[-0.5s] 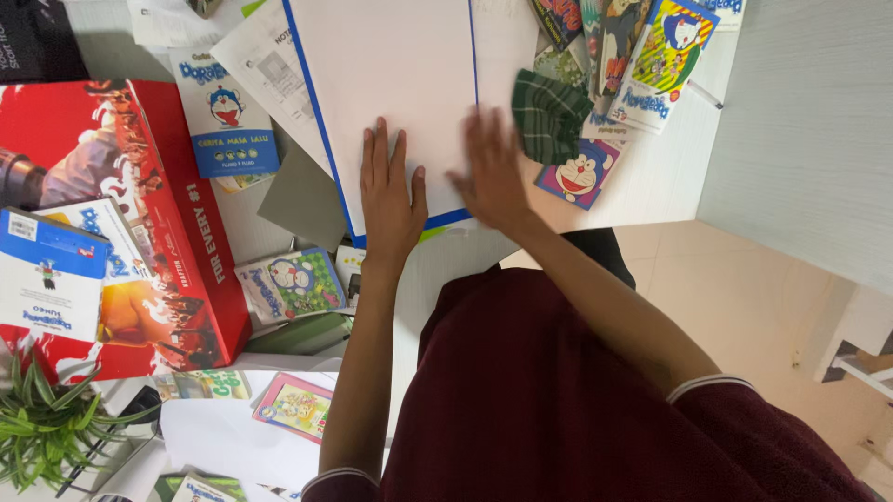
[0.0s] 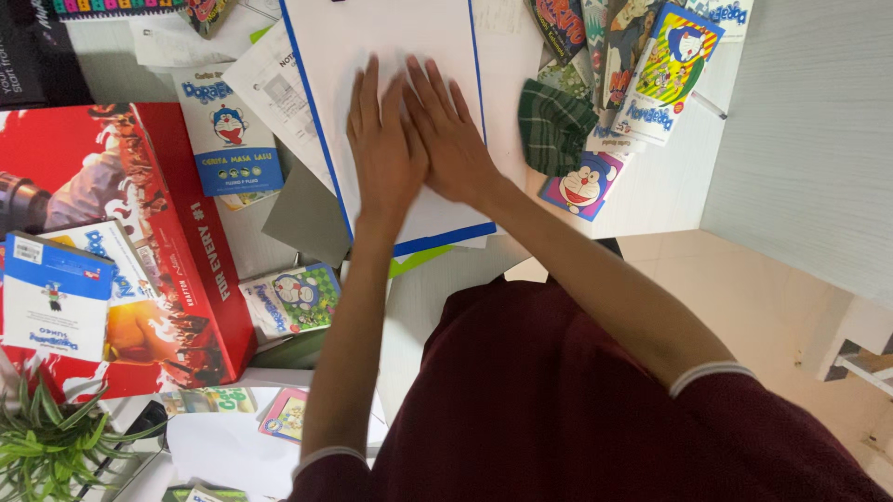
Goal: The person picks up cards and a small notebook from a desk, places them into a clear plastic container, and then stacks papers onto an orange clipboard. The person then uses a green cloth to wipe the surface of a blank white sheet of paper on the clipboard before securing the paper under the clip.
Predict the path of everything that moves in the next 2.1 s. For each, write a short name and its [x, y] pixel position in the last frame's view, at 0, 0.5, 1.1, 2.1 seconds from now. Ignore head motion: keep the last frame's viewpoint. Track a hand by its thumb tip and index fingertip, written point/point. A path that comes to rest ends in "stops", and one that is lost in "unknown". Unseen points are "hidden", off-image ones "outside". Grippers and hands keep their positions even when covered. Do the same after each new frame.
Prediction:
blue clipboard with white paper: [396, 106] [396, 106] [396, 106] [404, 124]
left hand: [405, 114]/[399, 72] [381, 65]/[356, 16] [400, 89]/[378, 45] [388, 251]/[349, 234]
right hand: [408, 136]/[405, 81] [412, 91]/[424, 30] [452, 213]/[468, 161] [487, 215]/[500, 181]

